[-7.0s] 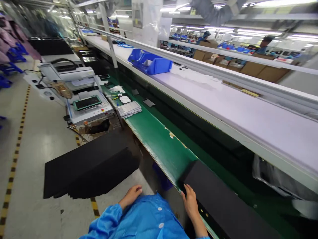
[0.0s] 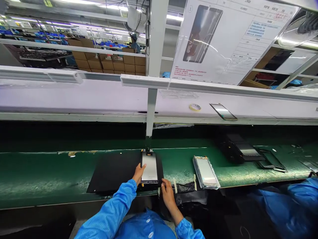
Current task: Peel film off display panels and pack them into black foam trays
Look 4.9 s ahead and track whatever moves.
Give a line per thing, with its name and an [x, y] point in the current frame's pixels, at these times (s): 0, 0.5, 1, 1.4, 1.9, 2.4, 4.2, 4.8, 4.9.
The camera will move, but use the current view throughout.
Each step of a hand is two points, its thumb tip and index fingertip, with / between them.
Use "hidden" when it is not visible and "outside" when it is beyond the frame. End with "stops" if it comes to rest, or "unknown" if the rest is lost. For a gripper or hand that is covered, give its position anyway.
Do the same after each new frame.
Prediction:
right hand: [163, 184]/[161, 179] [162, 181]/[160, 177] [160, 176]/[158, 171] [157, 173]/[155, 169] [157, 174]/[155, 169] [157, 173]/[156, 168] [160, 191]/[159, 184] [210, 189]/[209, 181] [209, 189]/[208, 180]

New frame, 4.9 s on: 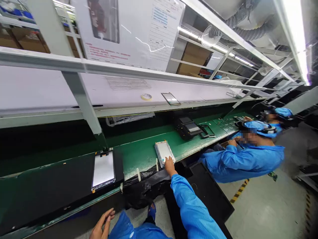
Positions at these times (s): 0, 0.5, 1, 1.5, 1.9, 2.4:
clear glass panel with film: [164, 152] [166, 152] [163, 161] [156, 178] [142, 185] [142, 202]
left hand: [111, 216]/[115, 209] [151, 206]/[150, 203] [161, 177]/[157, 175] [149, 179]/[153, 173] [136, 185]/[142, 179] [138, 206]/[143, 190]

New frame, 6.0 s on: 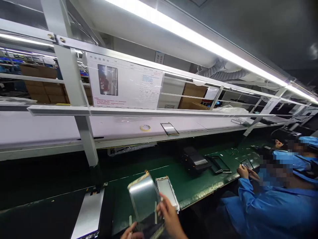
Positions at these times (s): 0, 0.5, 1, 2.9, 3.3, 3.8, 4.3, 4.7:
clear glass panel with film: [146, 202] [171, 128] [170, 128] stops
clear glass panel with film: [167, 193] [167, 193] [167, 193] [154, 219] [145, 218] [148, 226] [151, 234] [146, 228]
right hand: [160, 202]/[157, 193] [178, 127]/[177, 126] [177, 133]/[175, 130] outside/[157, 230] outside unknown

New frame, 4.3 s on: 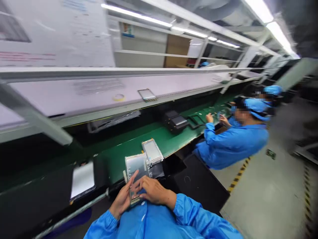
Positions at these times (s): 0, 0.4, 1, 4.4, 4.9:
clear glass panel with film: [138, 177] [131, 174] [120, 176] [149, 128] [149, 91]
right hand: [138, 200]/[139, 191] [130, 201]/[131, 193] [120, 196]/[120, 199] [159, 130]/[156, 124] [152, 91]/[152, 91]

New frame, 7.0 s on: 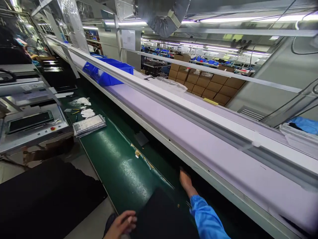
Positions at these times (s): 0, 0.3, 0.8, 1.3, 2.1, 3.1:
black-edged display panel with silver back: [183, 172] [132, 164] [97, 160] [102, 156] [107, 182] outside
right hand: [182, 176]/[178, 167] [136, 179]/[133, 168] [141, 147]/[143, 140] unknown

